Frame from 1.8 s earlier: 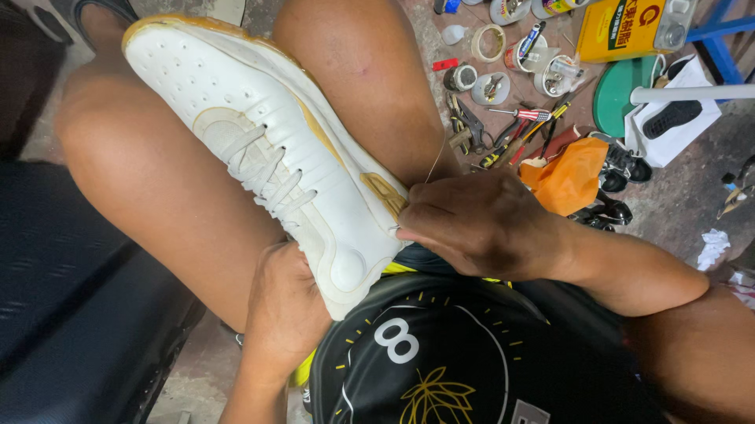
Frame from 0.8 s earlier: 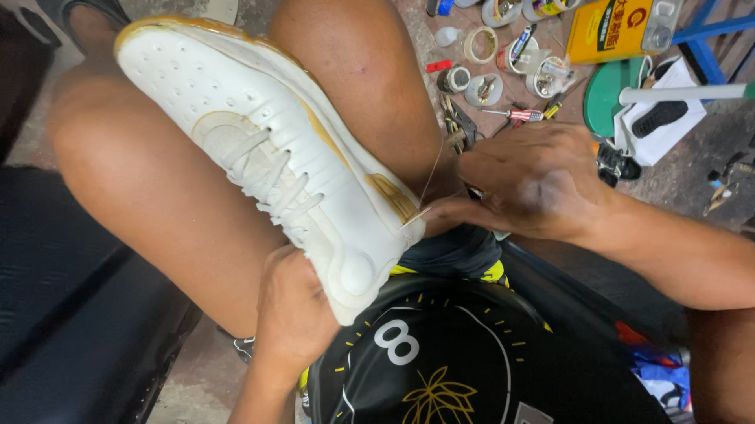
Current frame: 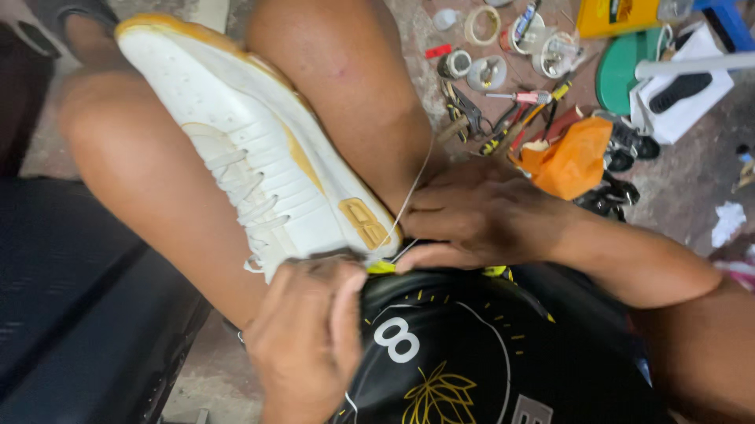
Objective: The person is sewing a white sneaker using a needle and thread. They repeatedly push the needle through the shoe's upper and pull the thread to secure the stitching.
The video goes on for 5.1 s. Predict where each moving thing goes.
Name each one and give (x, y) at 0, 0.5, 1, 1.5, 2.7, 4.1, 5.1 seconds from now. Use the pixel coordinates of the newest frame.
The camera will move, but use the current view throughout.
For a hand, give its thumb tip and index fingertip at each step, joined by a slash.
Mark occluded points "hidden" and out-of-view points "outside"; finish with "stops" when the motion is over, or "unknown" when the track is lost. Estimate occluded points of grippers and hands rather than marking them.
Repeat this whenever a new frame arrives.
sewing awl needle: (413, 244) (411, 248) hidden hidden (413, 228) (421, 220) (423, 224)
white thread: (407, 200) (376, 254) (377, 265) (381, 219) (415, 178) (422, 166) (429, 147)
left hand: (353, 274)/(347, 269) (337, 301)/(335, 255) (410, 286)/(328, 206) (409, 288)/(317, 204) (366, 281)/(357, 253) (348, 280)/(343, 259) (348, 280)/(350, 252)
right hand: (406, 276)/(414, 236) (427, 263)/(426, 244) (394, 230)/(395, 219) (501, 180)/(470, 128) (386, 287)/(374, 201) (388, 261)/(375, 198) (428, 230)/(453, 222)

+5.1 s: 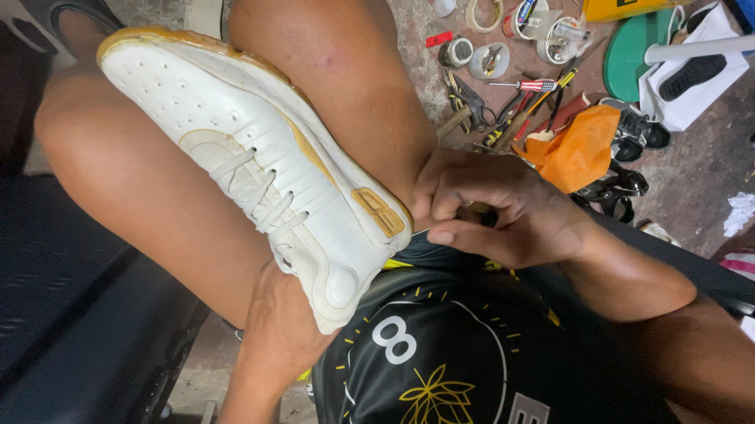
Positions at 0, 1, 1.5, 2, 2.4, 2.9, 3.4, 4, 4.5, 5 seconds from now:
white sneaker with tan sole: (262, 167) (249, 165) (282, 174) (268, 172) (266, 173) (265, 168) (253, 162) (333, 146) (422, 109) (384, 125)
sewing awl needle: (425, 230) (346, 203) (442, 134) (385, 245) (386, 244) (385, 240) (432, 215) (479, 190) (467, 197) (453, 204)
white thread: (432, 153) (413, 166) (407, 190) (403, 186) (403, 186) (403, 186) (403, 186) (237, 320) (365, 284) (362, 293)
left hand: (349, 283)/(352, 255) (362, 276)/(355, 272) (332, 308)/(342, 276) (358, 305)/(352, 278) (358, 287)/(351, 272) (373, 273)/(366, 262) (367, 269)/(357, 264) (250, 334)/(215, 322) (360, 280)/(347, 266) (339, 298)/(334, 290)
right hand: (430, 236)/(455, 229) (303, 215)/(342, 213) (443, 161)/(419, 165) (427, 252)/(397, 237) (426, 253)/(395, 236) (440, 265)/(401, 239) (388, 258)/(385, 243) (468, 203)/(467, 197) (500, 192)/(474, 144) (485, 210)/(458, 166)

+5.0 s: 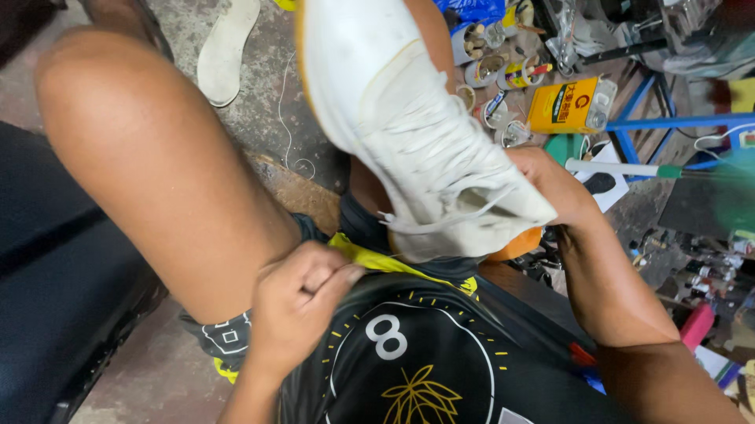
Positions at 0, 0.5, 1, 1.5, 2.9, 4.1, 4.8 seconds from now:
white sneaker with tan sole: (413, 130) (334, 124) (323, 114) (326, 127) (349, 103) (356, 113) (337, 128)
sewing awl needle: (476, 195) (468, 195) (425, 200) hidden hidden (436, 232) (460, 204)
white thread: (389, 259) (357, 234) (461, 150) (460, 154) (433, 182) (430, 186) (452, 150)
left hand: (354, 270)/(349, 263) (339, 236)/(355, 240) (379, 227)/(372, 222) (385, 233)/(371, 225) (375, 221)/(372, 204) (448, 244)/(392, 150) (390, 250)/(382, 233)
right hand: (490, 214)/(471, 175) (442, 206)/(443, 200) (435, 209)/(448, 199) (446, 219)/(441, 198) (433, 233)/(427, 177) (464, 218)/(441, 187) (430, 261)/(424, 180)

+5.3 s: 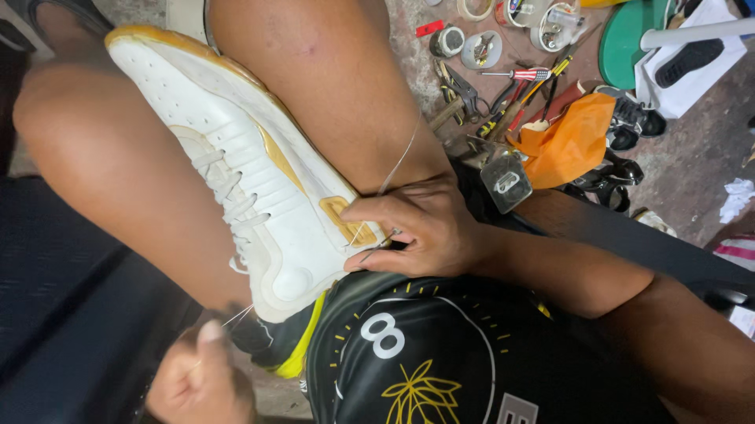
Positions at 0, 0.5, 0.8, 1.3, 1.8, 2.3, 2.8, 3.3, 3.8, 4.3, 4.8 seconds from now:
white sneaker with tan sole: (250, 171) (255, 169) (247, 167) (247, 165) (246, 161) (233, 165) (261, 173) (252, 171) (240, 179) (246, 177) (233, 192)
sewing awl needle: (385, 241) (396, 223) (400, 212) (395, 208) (402, 191) (331, 202) (395, 136) (349, 246) (344, 247) (347, 243) hidden
white thread: (239, 316) (399, 159) (216, 303) (210, 297) (202, 291) (191, 308) (361, 187) (354, 190) stops
left hand: (216, 320)/(223, 371) (268, 296)/(264, 280) (330, 282)/(331, 256) (330, 265)/(309, 241) (339, 266)/(337, 240) (345, 266)/(336, 256) (313, 308)/(313, 263) (316, 276)/(318, 257) (323, 279)/(322, 266) (333, 269)/(335, 266) (293, 313)/(292, 294)
right hand: (355, 264)/(354, 213) (359, 260)/(356, 204) (369, 257)/(356, 192) (393, 242)/(375, 173) (373, 231)/(399, 236) (290, 216)/(322, 220) (389, 175)/(386, 177) (389, 257)/(357, 238) (393, 264)/(357, 238) (398, 274)/(370, 248) (366, 254)/(364, 245)

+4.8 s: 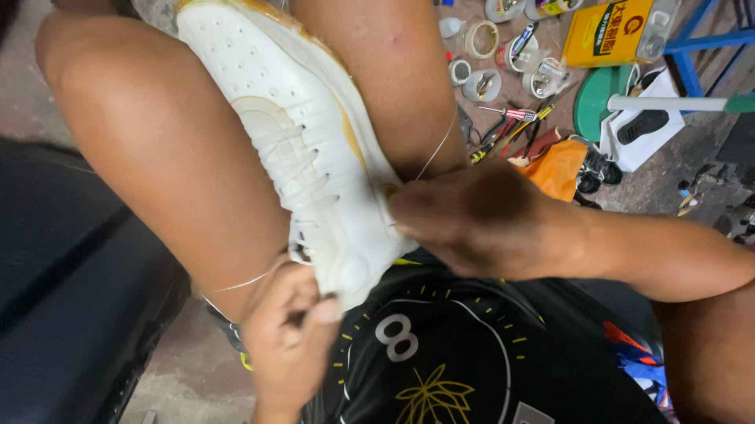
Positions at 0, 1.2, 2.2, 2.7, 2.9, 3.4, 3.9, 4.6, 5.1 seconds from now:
white sneaker with tan sole: (302, 144) (322, 148) (296, 129) (297, 131) (301, 129) (313, 130) (313, 130) (302, 123) (302, 128)
sewing awl needle: hidden (481, 183) (401, 213) (430, 196) (442, 189) (468, 174) (439, 221) (438, 227) (440, 219)
white thread: (434, 153) (340, 297) (447, 126) (441, 137) (445, 137) (418, 199) (440, 177) (424, 251) (404, 194)
left hand: (328, 287)/(324, 269) (338, 298)/(319, 286) (369, 253)/(357, 243) (361, 250)/(355, 243) (366, 253)/(360, 244) (289, 279)/(286, 257) (392, 249)/(382, 246) (422, 266)/(389, 190) (437, 276)/(363, 181)
right hand: (414, 228)/(416, 219) (457, 203)/(452, 198) (418, 213)/(431, 208) (436, 231)/(426, 215) (421, 226)/(437, 206) (445, 201)/(487, 175) (423, 257)/(441, 212) (429, 260)/(430, 240) (603, 22)/(626, 6)

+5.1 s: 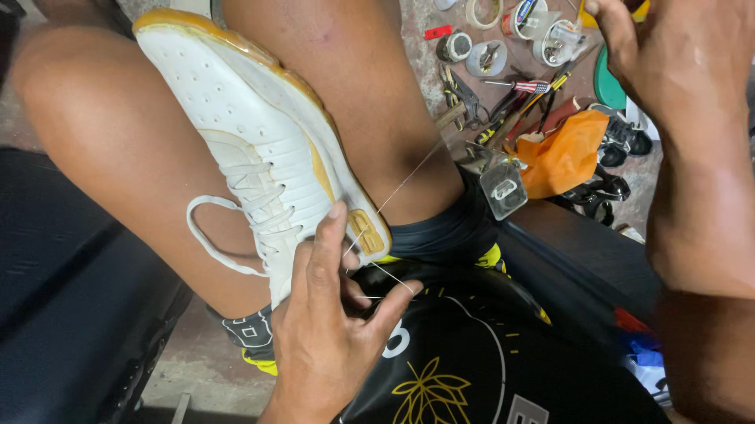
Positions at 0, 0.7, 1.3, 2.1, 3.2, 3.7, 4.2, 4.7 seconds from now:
white sneaker with tan sole: (265, 153) (264, 172) (285, 169) (336, 151) (304, 180) (310, 169) (289, 170) (288, 162)
sewing awl needle: (414, 235) (417, 223) (415, 241) (438, 217) (424, 237) (414, 238) (396, 236) (405, 257)
white thread: (383, 206) (384, 189) (414, 172) (417, 219) (409, 237) (285, 306) (409, 164) (388, 234)
left hand: (416, 290)/(331, 202) (270, 295)/(266, 283) (297, 295)/(292, 305) (330, 280)/(315, 270) (359, 289)/(346, 264) (263, 314)/(255, 363) (320, 299)/(314, 288) (349, 284)/(342, 261)
right hand: (590, 14)/outside (425, 239)/(384, 203) (374, 284)/(375, 225) (400, 251)/(402, 198) (383, 274)/(380, 226) (381, 273)/(378, 223) (375, 277)/(363, 222) (395, 288)/(373, 202)

